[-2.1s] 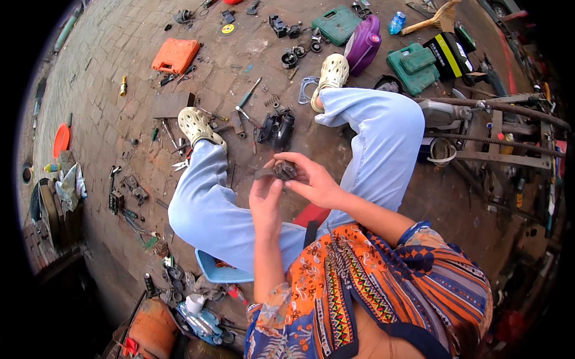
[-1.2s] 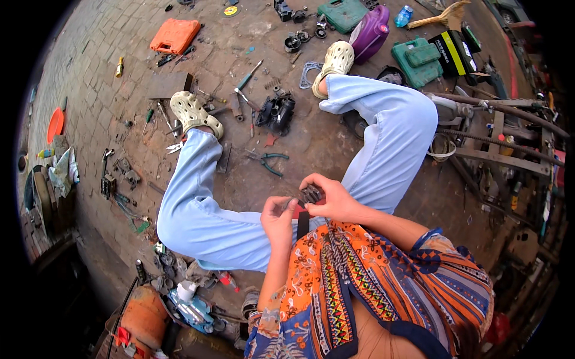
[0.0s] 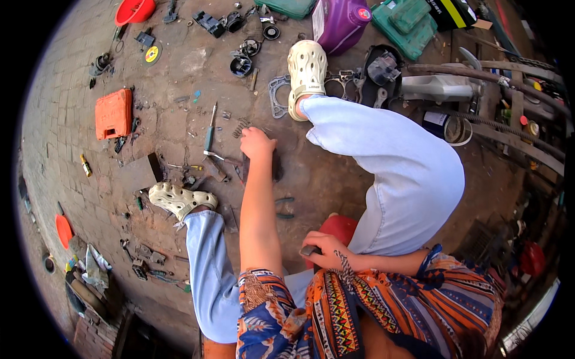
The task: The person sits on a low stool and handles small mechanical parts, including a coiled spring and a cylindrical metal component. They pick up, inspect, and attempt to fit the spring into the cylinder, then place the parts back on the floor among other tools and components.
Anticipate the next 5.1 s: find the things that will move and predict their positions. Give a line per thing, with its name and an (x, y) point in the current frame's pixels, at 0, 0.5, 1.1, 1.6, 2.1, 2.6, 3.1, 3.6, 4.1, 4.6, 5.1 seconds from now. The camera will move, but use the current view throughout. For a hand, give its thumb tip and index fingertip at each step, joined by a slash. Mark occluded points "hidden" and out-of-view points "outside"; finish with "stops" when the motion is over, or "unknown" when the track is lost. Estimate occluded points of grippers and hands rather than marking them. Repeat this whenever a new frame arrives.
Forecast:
dark curved metal part: (310, 250) (311, 257) (324, 254) (319, 274) (328, 281) (337, 289) (327, 267) (329, 278) stops
gray blocky metal component: (258, 138) (258, 134) (246, 231) (298, 288) (305, 296) (324, 308) (325, 289) (328, 296) (324, 288) (320, 294) (321, 292)
coiled wire spring: hidden hidden (230, 232) (287, 305) (293, 309) (301, 324) (310, 310) (324, 319) (314, 321) (301, 313) (293, 314)
left hand: (275, 142)/(250, 133) (267, 141)/(246, 134) (231, 248)/(242, 212) (301, 313)/(282, 284) (269, 309)/(283, 292) (297, 324)/(302, 309) (317, 310)/(304, 303) (321, 314)/(315, 315) (295, 323)/(294, 318) (309, 307)/(304, 297) (308, 306)/(303, 302)
right hand: (305, 255)/(305, 249) (311, 261)/(306, 256) (305, 261)/(305, 256) (309, 288)/(297, 271) (318, 293)/(305, 278) (336, 300)/(314, 287) (331, 263)/(307, 271) (335, 280)/(312, 277) (332, 280)/(311, 275) (326, 285)/(308, 278) (325, 288)/(312, 282)

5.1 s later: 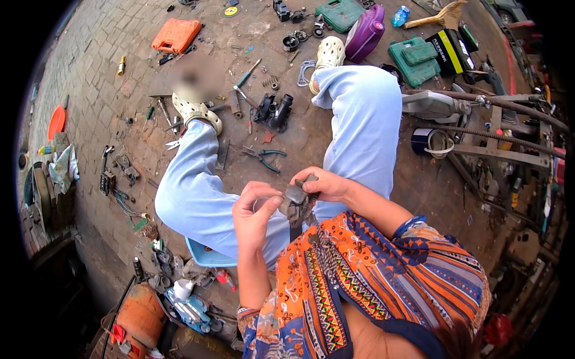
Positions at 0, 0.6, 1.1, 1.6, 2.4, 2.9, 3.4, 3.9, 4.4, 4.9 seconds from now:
dark curved metal part: (309, 182) (322, 183) (315, 178) (314, 172) (305, 165) (307, 166) (309, 170) (315, 163) (315, 165) (309, 177)
gray blocky metal component: (296, 203) (321, 210) (308, 198) (292, 185) (280, 175) (286, 169) (288, 167) (290, 166) (289, 170) (285, 185)
coiled wire spring: (260, 206) (244, 214) (229, 221) (238, 222) (251, 223) (254, 208) (267, 212) (272, 204) (272, 203) (253, 204)
left hand: (280, 198)/(277, 192) (235, 177)/(242, 177) (216, 209)/(222, 208) (264, 203)/(267, 202) (243, 189)/(251, 190) (241, 185)/(247, 177) (246, 190)/(257, 188) (283, 190)/(279, 183) (280, 189)/(280, 185) (234, 197)/(236, 196)
right hand: (305, 186)/(290, 189) (331, 186)/(302, 193) (324, 171)/(297, 180) (302, 183)/(292, 172) (293, 174)/(288, 165) (303, 160)/(293, 158) (305, 157)/(294, 158) (301, 167)/(295, 156) (300, 174)/(295, 160) (295, 190)/(291, 171)

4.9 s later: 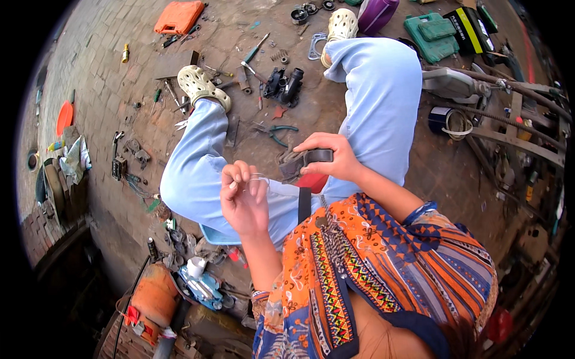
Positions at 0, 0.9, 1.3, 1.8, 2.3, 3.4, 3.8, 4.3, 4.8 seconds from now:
dark curved metal part: (318, 156) (320, 150) (319, 144) (335, 137) (317, 141) (295, 150) (308, 156) (309, 163) (307, 153)
gray blocky metal component: (292, 164) (295, 165) (304, 154) (317, 131) (302, 132) (283, 155) (292, 161) (292, 167) (291, 146)
coiled wire spring: (258, 186) (252, 176) (277, 164) (279, 178) hidden hidden hidden hidden hidden
left hand: (238, 179)/(239, 177) (228, 168)/(235, 164) (246, 170)/(256, 141) (267, 164)/(274, 152) (293, 149)/(287, 138) (287, 164)/(287, 159) (297, 171)/(290, 173) (289, 178)/(285, 174) (294, 163)/(291, 147)
right hand: (303, 170)/(299, 150) (306, 161)/(299, 150) (330, 138)/(305, 136) (332, 122)/(315, 131) (320, 122)/(302, 132) (295, 153)/(288, 150) (297, 168)/(292, 154) (305, 177)/(296, 175) (300, 160)/(295, 161)

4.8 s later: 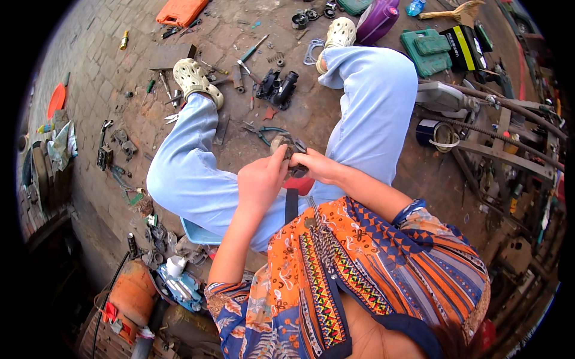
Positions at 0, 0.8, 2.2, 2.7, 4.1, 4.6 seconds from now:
dark curved metal part: (297, 154) (293, 164) (308, 168) (300, 151) (293, 163) (296, 159)
gray blocky metal component: (282, 146) (290, 140) (297, 169) (292, 158) (285, 163) (290, 156)
left hand: (284, 163)/(283, 146) (202, 194)/(209, 192) (295, 161)/(299, 148) (283, 159)/(280, 148) (284, 164)/(282, 160) (285, 161)/(281, 156)
right hand: (290, 161)/(285, 162) (303, 155)/(278, 151) (326, 161)/(293, 189) (300, 142)/(286, 138) (291, 138)/(285, 145) (299, 129)/(286, 143)

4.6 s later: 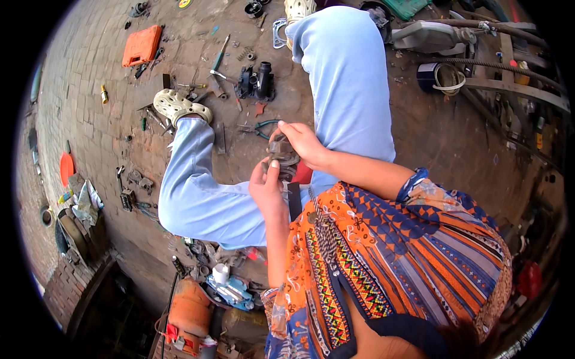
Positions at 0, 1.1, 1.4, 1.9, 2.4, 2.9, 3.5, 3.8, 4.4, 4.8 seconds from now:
dark curved metal part: (287, 154) (282, 163) (281, 167) (286, 163) (289, 163) (287, 173) (287, 149) (288, 141) (290, 160) (276, 153)
gray blocky metal component: (279, 153) (278, 149) (274, 152) (278, 150) (280, 151) (280, 159) (301, 136) (299, 124) (308, 149) (290, 157)
coiled wire spring: hidden hidden hidden (250, 187) hidden hidden (260, 201) (265, 197) (275, 188) (282, 182)
left hand: (274, 161)/(271, 156) (274, 160)/(275, 152) (257, 161)/(257, 155) (228, 170)/(244, 173) (281, 173)/(275, 157) (270, 178)/(269, 169) (234, 182)/(250, 182) (282, 166)/(269, 152) (295, 174)/(273, 166) (272, 189)/(265, 181)
right hand: (280, 122)/(271, 141) (273, 114)/(266, 134) (270, 121)/(266, 139) (275, 117)/(269, 135) (275, 118)/(271, 140) (268, 126)/(268, 147) (294, 97)/(279, 112) (295, 90)/(277, 106) (285, 99)/(289, 128) (279, 121)/(258, 155)

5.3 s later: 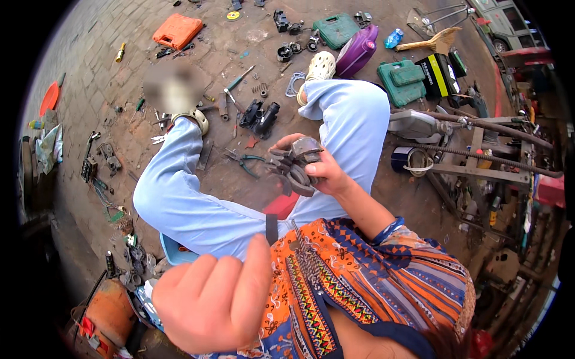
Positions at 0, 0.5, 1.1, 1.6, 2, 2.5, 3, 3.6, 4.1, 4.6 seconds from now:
dark curved metal part: (287, 166) (340, 124) (386, 170) (354, 196) (347, 195) (334, 198) (362, 191) hidden hidden hidden
gray blocky metal component: (305, 153) (345, 153) (389, 178) hidden hidden hidden hidden hidden hidden hidden
coiled wire spring: (258, 236) (203, 338) (194, 189) (179, 175) (185, 171) (198, 169) (236, 155) (246, 172) stops
left hand: (249, 268)/(249, 239) (350, 324)/(355, 290) (180, 149)/(192, 142) (174, 153)/(181, 141) (178, 152)/(187, 145) (186, 151)/(198, 140) (206, 153)/(224, 131) (200, 188)/(232, 147) (209, 188)/(230, 148) (233, 174)/(243, 154)
right hand: (307, 170)/(277, 144) (381, 123)/(332, 103) (397, 174)/(393, 167) (352, 193)/(359, 196) (345, 200)/(355, 194) (338, 196)/(345, 192) (369, 116)/(370, 110) (264, 176)/(261, 162) (254, 180)/(250, 162) (257, 169)/(255, 162)

